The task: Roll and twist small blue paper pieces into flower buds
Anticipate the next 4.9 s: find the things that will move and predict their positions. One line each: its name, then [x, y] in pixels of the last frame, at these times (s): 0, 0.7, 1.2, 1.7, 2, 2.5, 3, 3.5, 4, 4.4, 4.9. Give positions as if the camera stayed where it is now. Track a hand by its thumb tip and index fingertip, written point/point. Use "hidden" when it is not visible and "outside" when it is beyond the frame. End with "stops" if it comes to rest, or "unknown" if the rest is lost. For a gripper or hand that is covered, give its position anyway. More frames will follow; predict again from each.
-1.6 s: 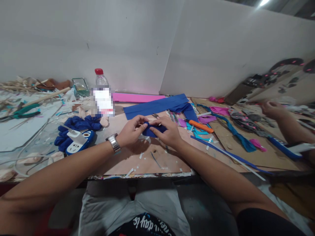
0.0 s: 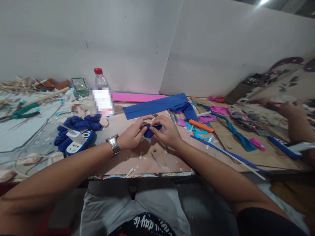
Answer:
small blue paper piece: [150, 130] [152, 132] [154, 127] [154, 125] [155, 125] [150, 130] [149, 130] [150, 128] stops
left hand: [149, 128]/[154, 118] [152, 128]/[151, 115] [148, 131]/[153, 123] [150, 133]/[155, 122] [149, 131]/[153, 124] [148, 126]/[150, 124] [147, 125]/[149, 124] [147, 126]/[148, 120] [148, 127]/[152, 116] [148, 127]/[151, 115] [149, 125]/[146, 117]

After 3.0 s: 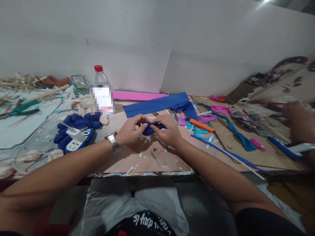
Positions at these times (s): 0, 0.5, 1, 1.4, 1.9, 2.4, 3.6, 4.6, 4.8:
small blue paper piece: [150, 128] [150, 126] [149, 125] [150, 125] [150, 124] [151, 124] [149, 126] [154, 124] [154, 123]
left hand: [147, 124]/[149, 123] [148, 124]/[149, 118] [148, 126]/[153, 115] [148, 125]/[152, 114] [150, 124]/[146, 115] [151, 127]/[147, 120] [149, 123]/[147, 120] [151, 122]/[147, 122] [152, 123]/[145, 128]
right hand: [151, 126]/[151, 125] [150, 126]/[152, 124] [150, 126]/[153, 125] [150, 126]/[152, 125] [150, 126]/[152, 124] [149, 126]/[152, 124] [150, 127]/[152, 125] [156, 124]/[153, 118] [158, 122]/[156, 118]

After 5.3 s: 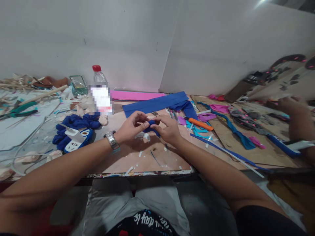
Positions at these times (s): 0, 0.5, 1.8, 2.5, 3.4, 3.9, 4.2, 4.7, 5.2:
small blue paper piece: [152, 125] [149, 130] [148, 129] [149, 129] [149, 131] [147, 127] [147, 128] [147, 130] [149, 123]
left hand: [151, 123]/[146, 119] [150, 124]/[151, 122] [148, 121]/[147, 121] [149, 126]/[150, 118] [150, 125]/[150, 112] [148, 119]/[147, 115] [148, 120]/[148, 122] [149, 120]/[149, 121] [142, 117]/[143, 118]

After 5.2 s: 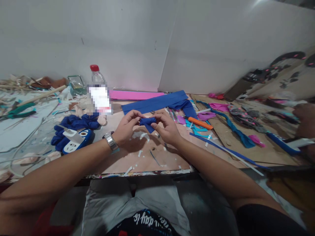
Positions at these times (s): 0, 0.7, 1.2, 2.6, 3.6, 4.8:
small blue paper piece: [148, 123] [150, 119] [151, 120] [151, 129] [151, 126] [148, 126]
left hand: [141, 117]/[142, 118] [146, 118]/[141, 119] [145, 122]/[146, 120] [149, 128]/[153, 123] [151, 131]/[154, 128] [148, 128]/[151, 131]
right hand: [151, 124]/[150, 118] [155, 118]/[153, 115] [153, 121]/[153, 118] [148, 130]/[152, 128] [148, 130]/[150, 122] [146, 129]/[150, 128]

